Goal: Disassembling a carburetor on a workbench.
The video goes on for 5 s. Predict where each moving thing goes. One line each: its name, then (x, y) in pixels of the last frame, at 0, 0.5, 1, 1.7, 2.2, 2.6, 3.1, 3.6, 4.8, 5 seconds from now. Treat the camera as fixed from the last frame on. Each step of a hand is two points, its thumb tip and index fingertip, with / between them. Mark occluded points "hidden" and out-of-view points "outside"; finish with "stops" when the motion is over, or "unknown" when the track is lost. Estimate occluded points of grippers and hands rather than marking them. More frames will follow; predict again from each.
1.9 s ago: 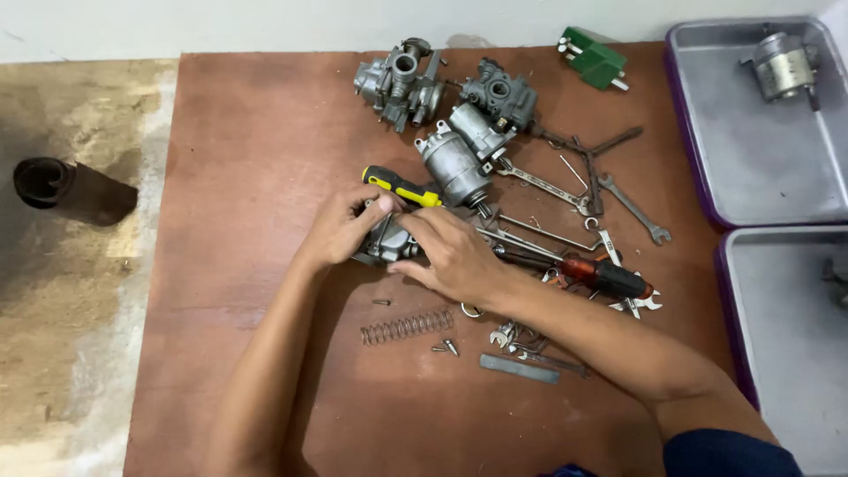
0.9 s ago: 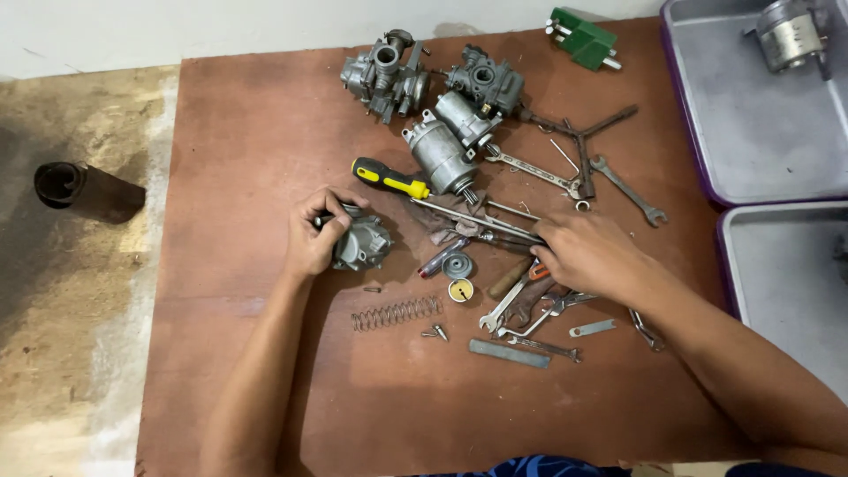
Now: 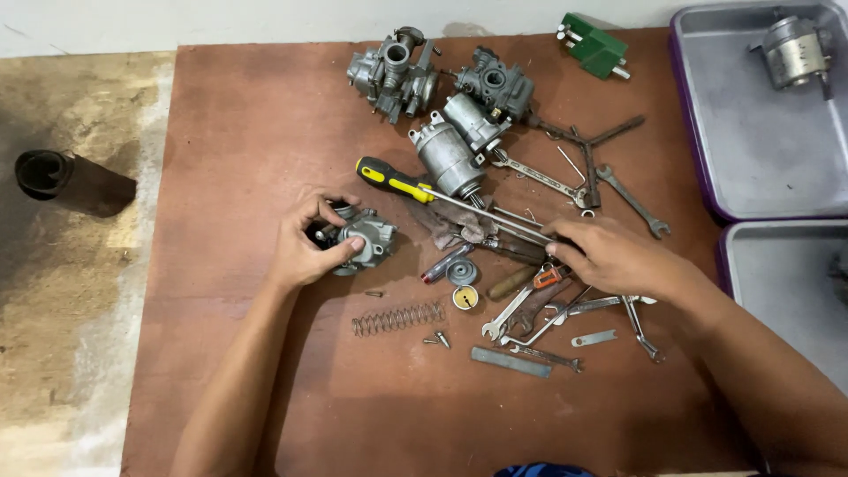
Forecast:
silver carburetor with float bowl: (359, 240) (371, 244) (376, 247) (374, 247) (366, 244) (361, 242) (364, 243) (375, 255) (379, 247) (380, 247)
long screwdriver with red and black handle: (537, 236) (525, 225) (479, 215) (489, 205) stops
small clear tester screwdriver with red shaft: (445, 261) (445, 261) (445, 261) (431, 273) (465, 255) (497, 238) (437, 235) (403, 227) stops
short screwdriver with dark brown handle: (501, 245) (501, 245) (501, 245) hidden hidden hidden hidden hidden (431, 219) (433, 219)
left hand: (359, 241)/(338, 229) (382, 271)/(349, 243) (389, 275)/(354, 248) (389, 280)/(364, 213) (383, 268)/(354, 216) (382, 267)/(351, 216) (383, 266)/(349, 216) (389, 281)/(355, 232) (398, 272)/(365, 210) (398, 270)/(366, 211)
right hand: (550, 250)/(547, 238) (537, 244)/(520, 213) (508, 240)/(491, 216) (446, 282)/(437, 268) (490, 227)/(494, 207) (521, 255)/(520, 244) (467, 252)/(466, 237) (510, 261)/(514, 236) (438, 231)/(439, 223) (436, 231)/(438, 224)

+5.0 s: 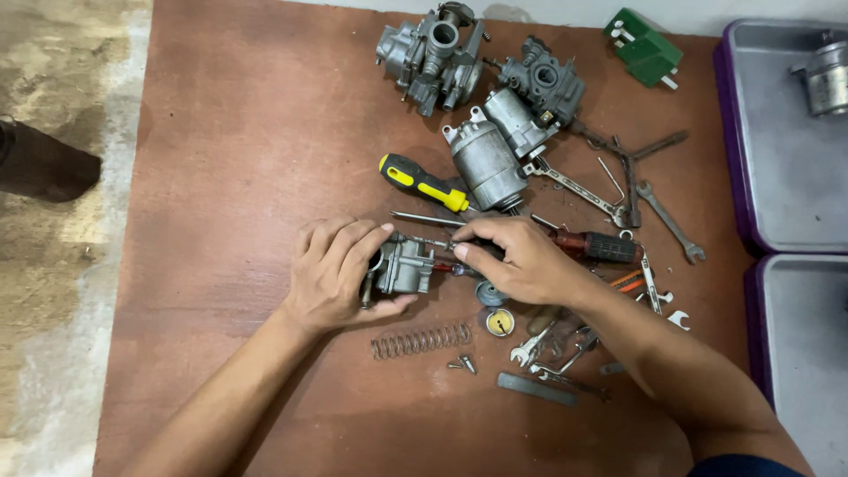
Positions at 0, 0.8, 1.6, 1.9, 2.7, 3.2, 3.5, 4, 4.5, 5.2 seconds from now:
short screwdriver with dark brown handle: (470, 248) (471, 246) (464, 257) (465, 253) (447, 244) (448, 245) (450, 245) (440, 242) stops
right hand: (459, 252)/(457, 241) (456, 251)/(453, 247) (466, 274)/(440, 254) (457, 262)/(436, 250) (463, 249)/(441, 224) (451, 254)/(451, 232) (459, 254)/(457, 232) (448, 254)/(444, 231) (448, 255)/(443, 237) (457, 255)/(426, 232)

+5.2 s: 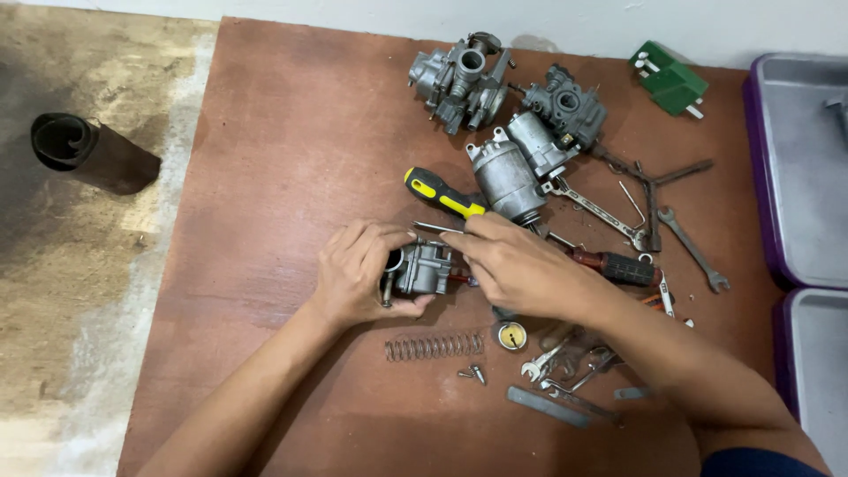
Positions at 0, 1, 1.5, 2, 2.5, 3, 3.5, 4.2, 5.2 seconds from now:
short screwdriver with dark brown handle: (452, 246) (484, 251) (481, 253) (485, 257) (485, 253) (476, 250) (481, 252) (458, 236) (462, 240)
right hand: (471, 260)/(443, 236) (474, 266)/(464, 234) (476, 266)/(468, 243) (479, 271)/(490, 246) (472, 268)/(479, 243) (478, 260)/(478, 244) (477, 263)/(480, 243) (434, 247)/(442, 240) (435, 249)/(441, 241)

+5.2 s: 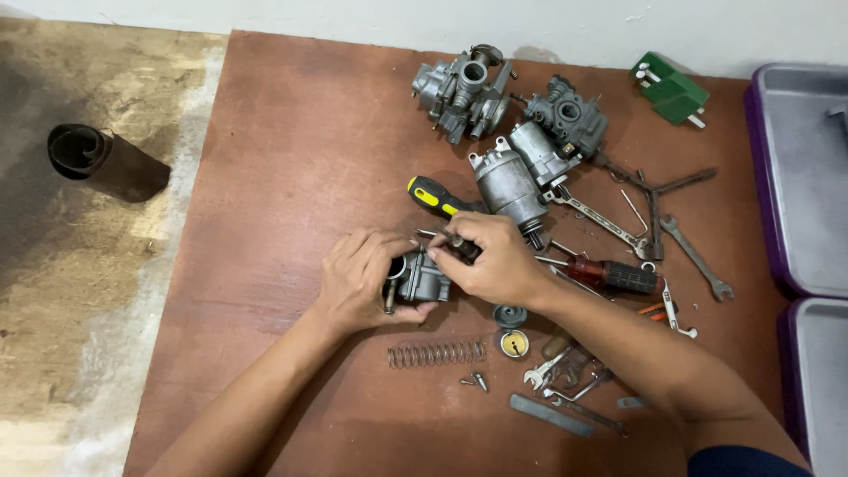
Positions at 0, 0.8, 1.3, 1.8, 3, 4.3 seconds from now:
short screwdriver with dark brown handle: (461, 245) (461, 248) (459, 246) (456, 246) (453, 333) (452, 330)
left hand: (434, 301)/(407, 242) (433, 297)/(408, 241) (434, 299)/(409, 241) (434, 298)/(409, 242) (430, 292)/(410, 241) (411, 302)/(410, 225)
right hand: (434, 255)/(440, 247) (436, 252)/(444, 253) (435, 253)/(455, 254) (435, 254)/(445, 249) (460, 337)/(450, 325) (460, 337)/(446, 324)

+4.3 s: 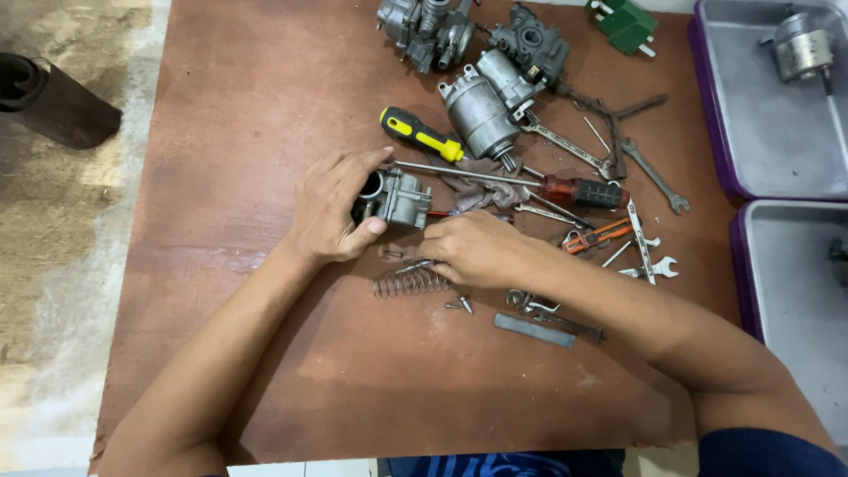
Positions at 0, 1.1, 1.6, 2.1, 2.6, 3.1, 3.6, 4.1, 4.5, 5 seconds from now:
silver carburetor with float bowl: (392, 199) (363, 170) (363, 172) (362, 174) (360, 175) (360, 175) (360, 175) (365, 181) (369, 175) (373, 186)
short screwdriver with dark brown handle: (427, 264) (451, 228) (445, 238) (432, 229) (435, 230) (416, 232) stops
left hand: (390, 221)/(385, 149) (316, 153)/(349, 122) (316, 155)/(351, 124) (316, 155)/(352, 124) (313, 164)/(350, 121) (316, 168)/(345, 116) (316, 177)/(330, 98) (259, 138)/(304, 90) (277, 136)/(344, 116) (289, 146)/(352, 133)
right hand: (435, 270)/(421, 258) (440, 239)/(433, 217) (448, 245)/(451, 223) (428, 245)/(437, 219) (433, 245)/(440, 221) (415, 247)/(417, 225) (379, 219)/(393, 141) (394, 217)/(403, 153) (402, 206)/(406, 146) (412, 221)/(408, 160)

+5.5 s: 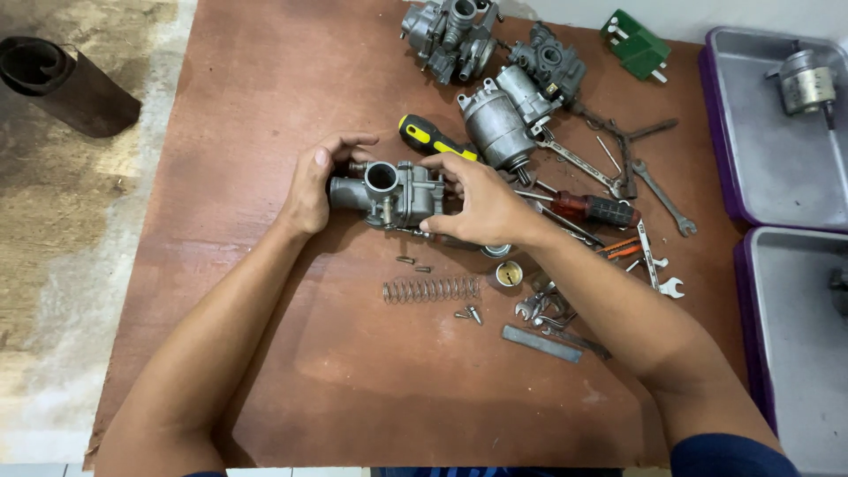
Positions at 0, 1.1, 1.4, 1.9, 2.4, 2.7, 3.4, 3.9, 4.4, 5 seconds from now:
small clear tester screwdriver with red shaft: (436, 223) (436, 223) (436, 223) (436, 223) (436, 223) (436, 223) (488, 227) (501, 206) (482, 159) (450, 162)
left hand: (320, 151)/(373, 140) (360, 151)/(361, 166) (362, 151)/(363, 166) (359, 150)/(358, 167) (356, 149)/(362, 165) (350, 148)/(368, 164) (353, 151)/(367, 167) stops
right hand: (425, 230)/(420, 169) (394, 236)/(406, 167) (398, 235)/(404, 172) (434, 220)/(436, 171) (500, 239)/(507, 223) (492, 237)/(508, 224) (495, 245)/(503, 223) (504, 215)/(507, 197) (477, 165)/(477, 150) (441, 172)/(442, 156)

